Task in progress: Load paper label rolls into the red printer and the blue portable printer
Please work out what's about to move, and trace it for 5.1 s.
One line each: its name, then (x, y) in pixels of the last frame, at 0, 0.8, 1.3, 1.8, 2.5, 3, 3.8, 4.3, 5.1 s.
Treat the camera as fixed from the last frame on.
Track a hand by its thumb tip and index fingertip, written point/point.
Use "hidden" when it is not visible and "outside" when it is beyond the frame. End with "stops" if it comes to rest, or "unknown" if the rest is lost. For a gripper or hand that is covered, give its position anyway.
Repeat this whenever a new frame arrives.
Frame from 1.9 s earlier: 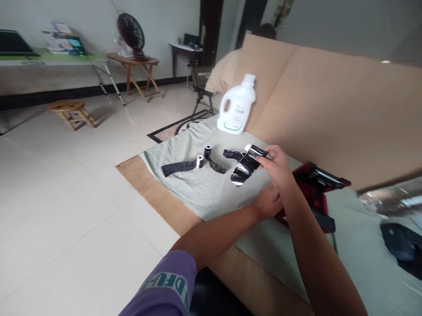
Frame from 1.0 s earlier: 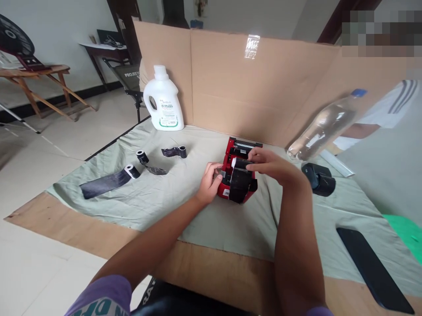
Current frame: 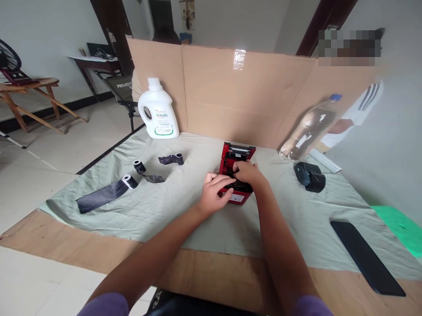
red and black printer: (236, 178) (237, 181) (236, 180) (236, 180) (236, 180) (235, 179) (234, 181) (234, 178) (160, 142)
black label roll with white core: (177, 159) (177, 159) (177, 159) (177, 159) (177, 159) (177, 159) (168, 175) (169, 178) (169, 178)
left hand: (232, 188)/(236, 181) (233, 191)/(239, 189) (227, 184)/(228, 169) (226, 182)/(228, 172) (225, 183)/(224, 167) (215, 176)/(218, 170) (170, 175)/(173, 170) (221, 168)/(224, 165) (148, 133)/(151, 138)
right hand: (237, 175)/(235, 173) (253, 154)/(250, 159) (250, 174)/(249, 161) (249, 177)/(248, 160) (254, 172)/(248, 161) (252, 175)/(249, 164) (253, 173)/(249, 164) (234, 196)/(248, 170) unknown

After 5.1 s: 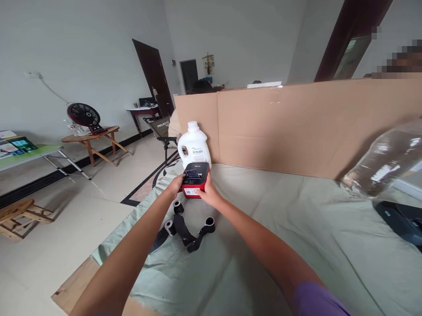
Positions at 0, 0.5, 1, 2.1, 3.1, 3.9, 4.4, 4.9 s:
dark blue portable printer: (402, 221) (402, 221) (408, 227) (278, 224) (277, 224) (278, 224) (277, 221) (279, 218)
black label roll with white core: hidden hidden hidden hidden hidden hidden (277, 208) (281, 198)
left hand: (186, 173)/(189, 177) (209, 196)/(212, 186) outside/(325, 310) (302, 306)/(307, 298) (266, 216)/(263, 218) (269, 214)/(265, 205) stops

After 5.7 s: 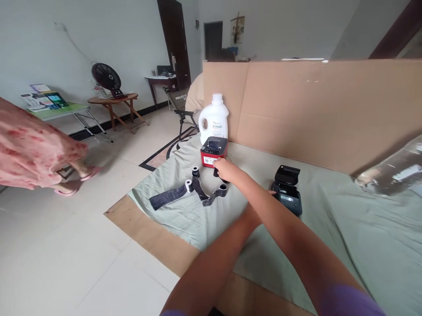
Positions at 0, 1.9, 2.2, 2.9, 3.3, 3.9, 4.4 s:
black label roll with white core: (223, 190) (222, 190) (243, 185) (289, 189) (284, 188) (281, 191) (280, 190)
right hand: (220, 174)/(216, 172) (225, 192)/(216, 185) (246, 185)/(239, 174) (298, 189)/(288, 185) (291, 185)/(282, 182) (286, 188)/(290, 184) (285, 187)/(294, 184)

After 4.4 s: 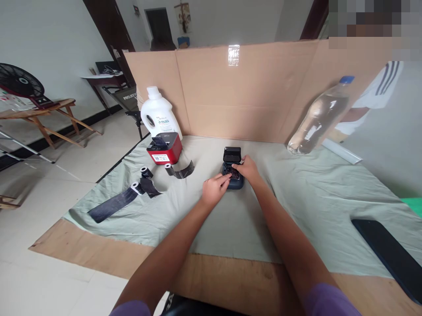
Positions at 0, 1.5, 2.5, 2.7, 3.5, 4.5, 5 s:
dark blue portable printer: (232, 171) (233, 175) (233, 175) (234, 174) (233, 175) (293, 167) (317, 168)
left hand: (228, 180)/(231, 175) (224, 178)/(219, 160) (222, 179)/(219, 161) (220, 181)/(225, 166) (218, 179)/(216, 164) (219, 178)/(217, 167) (219, 179)/(219, 171)
right hand: (233, 165)/(240, 161) (233, 168)/(235, 160) (233, 167)/(235, 160) (233, 168)/(235, 159) (243, 174)/(243, 166) (286, 176)/(301, 166) (311, 174)/(331, 168)

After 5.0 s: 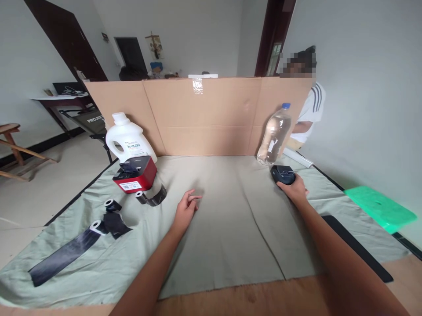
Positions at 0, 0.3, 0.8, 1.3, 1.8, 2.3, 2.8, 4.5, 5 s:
red and black printer: (135, 175) (135, 175) (136, 172) (138, 156) (214, 182) (215, 197) (208, 191) (192, 191) (192, 191)
left hand: (196, 200)/(196, 191) (165, 192)/(171, 190) (118, 171)/(123, 177) (117, 156)/(130, 160) (195, 188)/(194, 173) (205, 204)/(198, 186) (198, 197)/(192, 180) (142, 232)/(141, 244) unknown
right hand: (277, 181)/(292, 174) (258, 181)/(272, 172) (133, 187)/(148, 170) unknown

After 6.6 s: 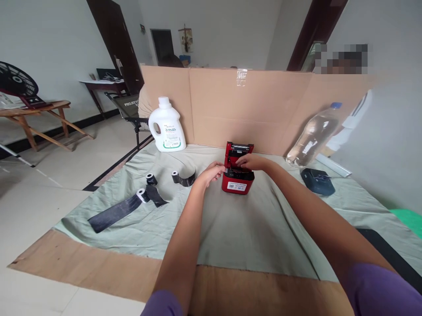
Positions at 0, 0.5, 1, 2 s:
black label roll with white core: hidden (240, 163) (184, 156) (171, 186)
black label roll with white core: (176, 177) (176, 177) (176, 177) (174, 151)
right hand: (242, 168)/(236, 167) (238, 170)/(237, 165) (174, 157)/(179, 157) (176, 155)/(179, 153)

